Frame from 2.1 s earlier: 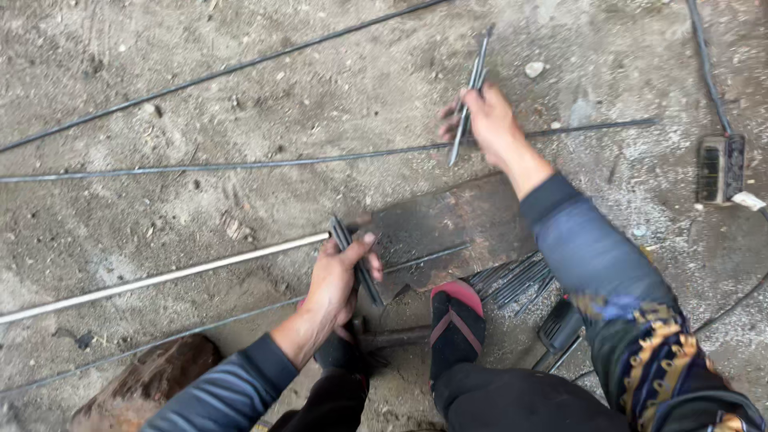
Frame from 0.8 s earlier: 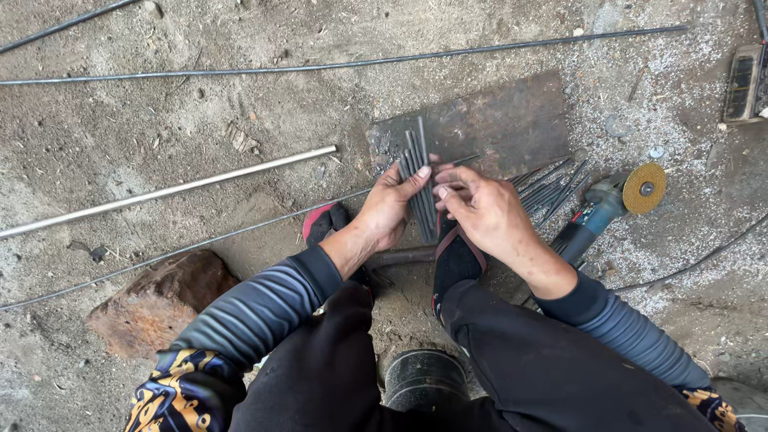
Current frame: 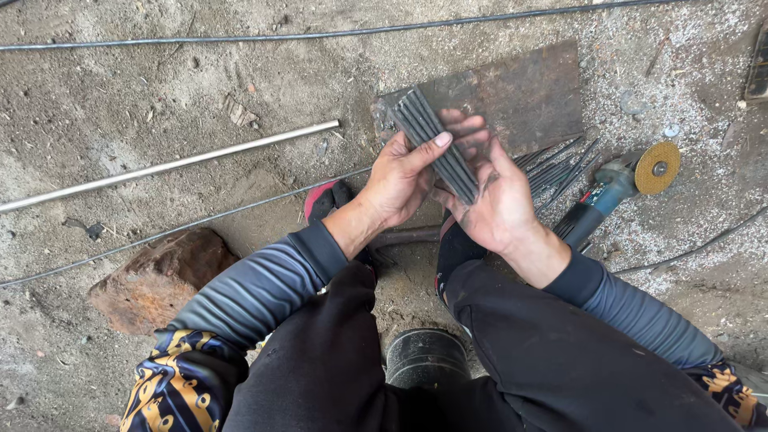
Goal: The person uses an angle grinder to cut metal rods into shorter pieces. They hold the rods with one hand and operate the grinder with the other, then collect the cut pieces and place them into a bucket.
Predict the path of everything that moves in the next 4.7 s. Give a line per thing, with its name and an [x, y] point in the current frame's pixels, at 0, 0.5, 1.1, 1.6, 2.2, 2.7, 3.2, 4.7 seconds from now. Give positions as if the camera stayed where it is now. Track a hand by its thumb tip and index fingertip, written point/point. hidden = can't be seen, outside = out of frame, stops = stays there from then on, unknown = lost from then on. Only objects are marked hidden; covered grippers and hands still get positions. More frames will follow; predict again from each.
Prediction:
bundle of short cut metal rods: [434, 146] [421, 145] [418, 147] [422, 154] [427, 157] [438, 159] [445, 161] [525, 10]
left hand: [443, 139]/[457, 117] [440, 140]/[454, 117] [437, 149]/[444, 134] [431, 139]/[433, 144] [436, 142]/[438, 147] [447, 143]/[449, 150] [453, 147]/[454, 155] outside
right hand: [500, 138]/[451, 138] [456, 178]/[454, 175] [470, 178]/[465, 165] [558, 167]/[571, 180] [536, 166]/[545, 174] [504, 157]/[544, 161] [513, 145]/[524, 151] outside

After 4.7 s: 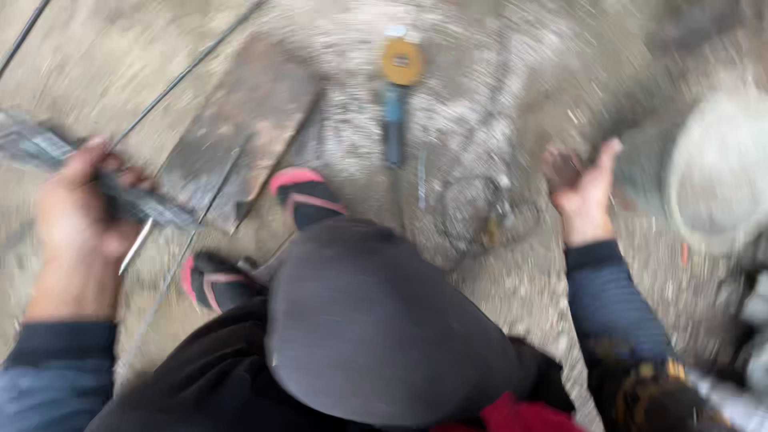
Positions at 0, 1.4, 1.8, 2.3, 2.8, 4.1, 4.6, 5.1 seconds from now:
bundle of short cut metal rods: [96, 174] hidden outside outside outside outside outside outside
grey bucket: [696, 168] outside outside outside outside outside stops
bent metal hook: hidden [22, 194] outside outside outside outside outside outside
right hand: [625, 134]/[563, 137] [104, 98]/[103, 98] outside [6, 165]/[20, 171] outside/[23, 96] outside outside outside

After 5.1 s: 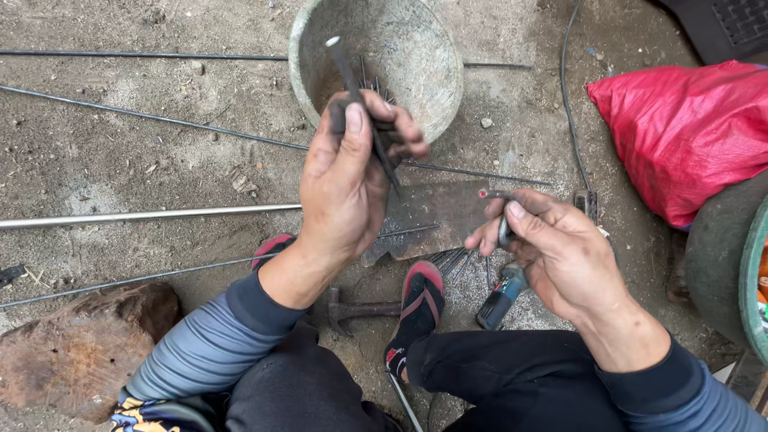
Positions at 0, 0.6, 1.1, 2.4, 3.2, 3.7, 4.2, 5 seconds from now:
bundle of short cut metal rods: [374, 90] [374, 90] [374, 90] [374, 90] [374, 90] [350, 93] [312, 95] [312, 95]
grey bucket: [378, 70] [378, 70] [378, 70] [378, 70] [366, 83] [287, 84] [295, 92] [295, 92]
bent metal hook: [504, 216] [514, 187] [517, 183] [487, 175] [460, 59] [524, 159] hidden hidden
bent metal hook: [358, 110] [435, 183] [440, 186] [378, 137] hidden hidden hidden hidden
long thin metal rod: [216, 265] [216, 265] [216, 265] [216, 265] [216, 265] [216, 265] [216, 265] [241, 268]
left hand: [359, 108]/[386, 118] [403, 209]/[426, 169] [402, 215]/[428, 171] [372, 142]/[360, 139] [338, 129]/[350, 140] [284, 118]/[303, 131] [277, 152]/[273, 156] [269, 218]/[266, 215]
right hand: [515, 205]/[490, 215] [528, 188]/[506, 193] [530, 190]/[513, 189] [493, 190]/[493, 189] [451, 65]/[442, 66] [510, 180]/[506, 178] [472, 265]/[477, 267] [428, 261]/[465, 249]

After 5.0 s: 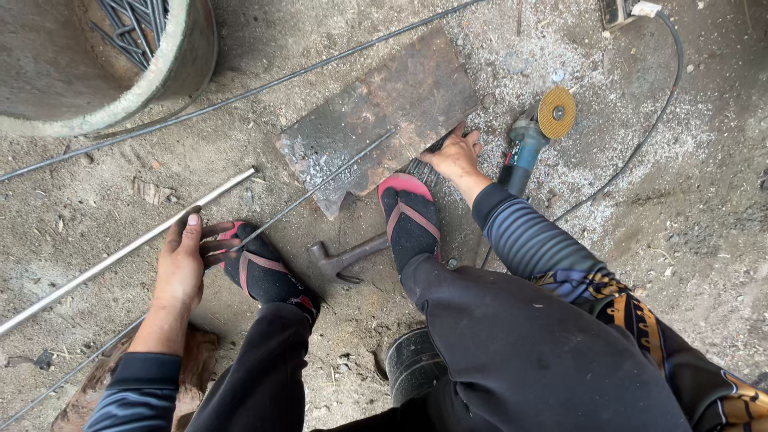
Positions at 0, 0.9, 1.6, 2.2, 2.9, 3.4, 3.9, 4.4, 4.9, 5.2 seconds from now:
bunch of short cut metal rods: [430, 162] [458, 135] [437, 144] [419, 92] [102, 74] hidden hidden hidden hidden hidden
long thin metal rod: [210, 266] [218, 255] [200, 263] [168, 275] [148, 302] [184, 260] [228, 236] [202, 208] [233, 233] [77, 320]
worn brown board: [378, 120] [378, 120] [378, 120] [378, 120] [378, 120] [378, 120] [371, 129] [352, 100] [368, 140] [368, 140]
left hand: [193, 218]/[199, 206] [200, 222]/[202, 209] [275, 208]/[272, 189] [253, 219]/[251, 197] [226, 246]/[219, 244] [204, 251]/[202, 248] [239, 228]/[234, 228] [208, 213]/[200, 210] [279, 210]/[272, 215] [143, 128]/[162, 119]
right hand: [419, 159]/[464, 122] [449, 146]/[472, 134] [463, 114]/[453, 122] [438, 89]/[443, 80] outside [415, 89]/[422, 62] [468, 99]/[483, 79] [453, 69]/[451, 77] [492, 99]/[496, 102] [505, 116]/[512, 112]

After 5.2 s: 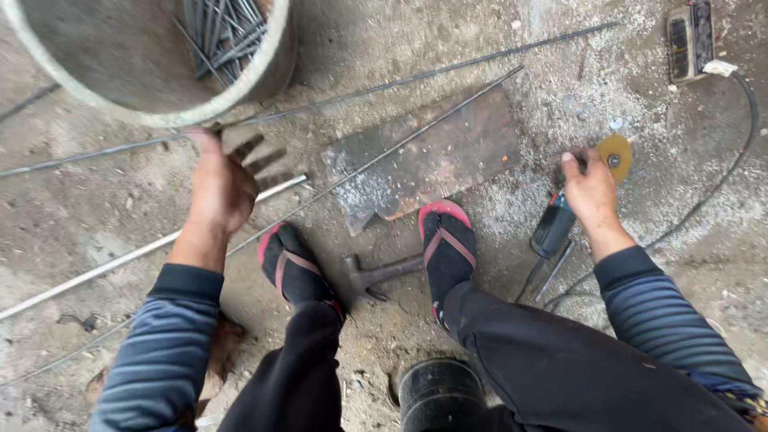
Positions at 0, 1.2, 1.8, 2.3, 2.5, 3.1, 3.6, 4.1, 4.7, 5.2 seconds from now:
bundle of short cut metal rods: [222, 38] outside [239, 3] outside [214, 0] [209, 5] [214, 3] outside outside outside
grey bucket: [150, 58] outside [300, 31] [282, 21] [301, 13] outside outside outside outside outside
bent metal hook: hidden hidden hidden hidden hidden hidden [275, 28] [416, 81] [469, 93] [326, 25]
left hand: [224, 141]/[239, 133] [140, 19]/[158, 27] [269, 131]/[269, 126] [247, 126]/[256, 122] [252, 126]/[262, 126] [251, 123]/[262, 123] [149, 61]/[182, 65] [139, 30]/[176, 29] [153, 40]/[193, 48] [146, 42]/[188, 48]
right hand: [565, 159]/[574, 156] [579, 183]/[580, 182] [572, 123]/[580, 115] [294, 38]/[281, 15] [276, 19]/[259, 5] outside [332, 16]/outside [452, 142]/[413, 108] [476, 136]/[455, 111] [332, 42]/[307, 18]

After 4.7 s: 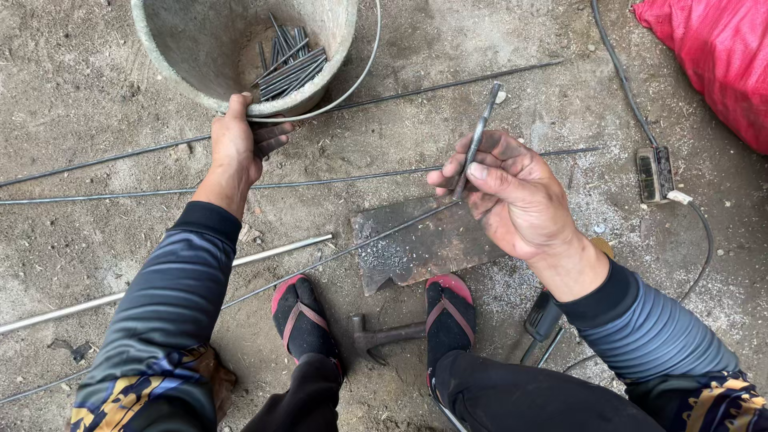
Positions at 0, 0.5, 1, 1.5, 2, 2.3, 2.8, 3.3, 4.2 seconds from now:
grey bucket: [245, 50] [242, 62] [261, 82] stops
bent metal hook: [476, 139] [394, 89] hidden hidden hidden hidden hidden hidden hidden
long thin metal rod: [252, 294] [252, 294] [286, 247] [327, 253] [337, 269] [332, 270] [318, 284] [338, 273] [342, 273]
blue angle grinder with yellow disc: [552, 306] [552, 306] [552, 306] [552, 306] [552, 306] [552, 306] [562, 272] [606, 244] [642, 195]
left hand: [245, 95]/[268, 105] [239, 96]/[265, 105] [311, 220]/[302, 228] [348, 249]/[341, 243] [371, 258]/[358, 261] [366, 258]/[355, 260] [372, 258]/[351, 268] [375, 253]/[354, 263] [378, 257]/[356, 272]
right hand: [480, 168]/[467, 150] [397, 98]/[381, 85] [506, 161]/[502, 154] [526, 207]/[509, 212] [532, 214]/[523, 213] [570, 256]/[570, 252] [548, 271]/[550, 278] [559, 265]/[558, 253] [574, 241]/[592, 226]

